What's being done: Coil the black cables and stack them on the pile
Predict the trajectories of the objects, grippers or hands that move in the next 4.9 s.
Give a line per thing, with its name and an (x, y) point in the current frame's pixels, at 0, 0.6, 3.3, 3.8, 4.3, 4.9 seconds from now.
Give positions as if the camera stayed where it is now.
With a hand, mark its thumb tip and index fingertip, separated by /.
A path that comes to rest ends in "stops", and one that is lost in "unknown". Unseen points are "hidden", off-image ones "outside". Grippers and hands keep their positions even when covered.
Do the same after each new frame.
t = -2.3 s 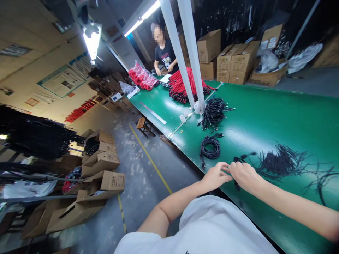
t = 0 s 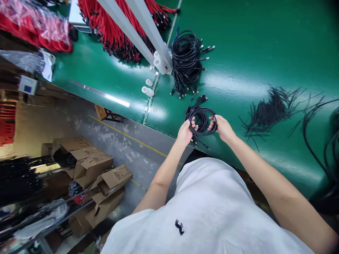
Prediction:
black cable: hidden hidden (230, 218) (188, 181) (318, 218) (231, 224)
left hand: (190, 120)/(194, 118) (195, 119)/(197, 116) (189, 194)/(189, 197) (187, 189)/(185, 190) (216, 204)/(216, 199) (227, 242)/(230, 226)

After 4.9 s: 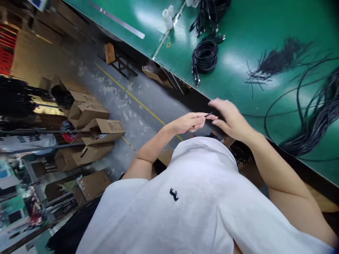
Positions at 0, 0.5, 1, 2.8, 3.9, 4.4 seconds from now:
black cable: (211, 114) (203, 105) (207, 130) (210, 126) (201, 122) (213, 136)
left hand: (204, 117)/(209, 120) (185, 114)/(188, 114) (204, 125)/(205, 131) (218, 132)/(216, 136) (207, 120)/(209, 123) (212, 134)/(210, 142)
right hand: (221, 119)/(218, 105) (244, 139)/(246, 141) (228, 122)/(223, 124) (221, 152)/(221, 154) (221, 156)/(218, 156) (232, 135)/(229, 140)

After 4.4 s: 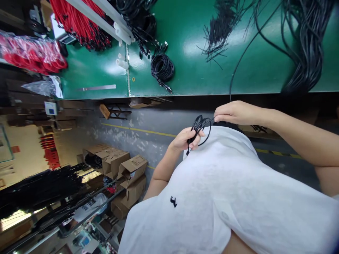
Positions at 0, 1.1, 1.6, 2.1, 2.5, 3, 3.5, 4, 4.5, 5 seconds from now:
black cable: (200, 129) (187, 123) (189, 129) (182, 123) (175, 129) (175, 123) (195, 142) (192, 141) (187, 139) (190, 126)
left hand: (197, 128)/(201, 135) (193, 127)/(199, 126) (172, 122)/(179, 124) (190, 122)/(195, 123) (159, 123)/(168, 121) (186, 122)/(190, 124) (197, 153)/(206, 156) (179, 138)/(187, 143) (187, 138)/(187, 142) (189, 115)/(198, 126)
right hand: (214, 119)/(218, 122) (210, 140)/(215, 140) (241, 100)/(241, 106) (213, 137)/(214, 140) (241, 100)/(244, 103) unknown

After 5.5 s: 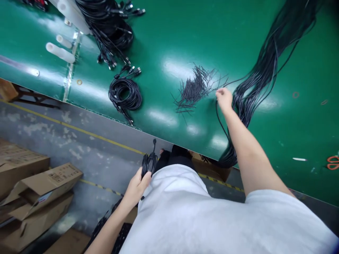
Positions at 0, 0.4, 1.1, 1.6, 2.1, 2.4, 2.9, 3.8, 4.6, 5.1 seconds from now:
black cable: (149, 164) (151, 160) (166, 170) (142, 178) (141, 175) (146, 176) (146, 162) (155, 146) (168, 148) (164, 158)
black twist tie: (216, 89) (219, 85) (173, 167) (151, 171) hidden hidden hidden hidden hidden hidden
left hand: (151, 172)/(149, 178) (153, 169)/(153, 173) (168, 173)/(169, 175) (149, 173)/(150, 158) (154, 172)/(160, 166) (159, 172)/(163, 160) (153, 161)/(161, 149) (169, 154)/(171, 145) (168, 143)/(171, 144) (144, 149)/(154, 155)
right hand: (216, 95)/(214, 94) (220, 88)/(221, 86) (169, 171)/(173, 170) (147, 176)/(150, 173) (154, 176)/(156, 172) (156, 174)/(161, 172) (155, 158)/(158, 153) (163, 141)/(166, 140) (166, 144)/(171, 149) (185, 142)/(187, 129)

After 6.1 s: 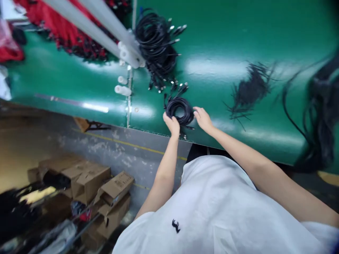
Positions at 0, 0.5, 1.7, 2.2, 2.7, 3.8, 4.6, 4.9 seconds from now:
black cable: (180, 111) outside stops
left hand: (172, 118)/(165, 112) (184, 139)/(182, 132) (240, 251)/(238, 246) (212, 237)/(212, 234) outside outside outside outside

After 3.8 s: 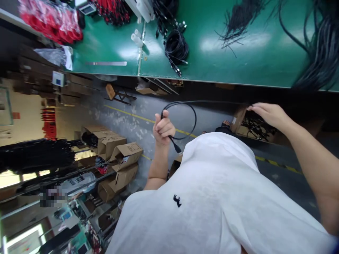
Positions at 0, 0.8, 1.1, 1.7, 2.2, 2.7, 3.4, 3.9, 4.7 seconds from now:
black cable: (179, 121) (176, 115) (195, 114) (204, 122) (185, 114) (200, 122) (216, 129) (191, 114) (206, 129)
left hand: (157, 111)/(169, 112) (156, 104)/(166, 103) (208, 114)/(211, 116) (191, 109)/(192, 121) (187, 104)/(190, 111) (182, 111)/(189, 118) (209, 128)/(208, 137) (199, 112)/(199, 116) (196, 120)/(199, 127)
right hand: (251, 110)/(246, 112) (271, 114)/(267, 119) (223, 137)/(223, 137) (271, 94)/(269, 95) (242, 143)/(235, 141) (277, 100)/(272, 104) (246, 104)/(242, 110) (239, 151)/(240, 155) (272, 112)/(270, 112)

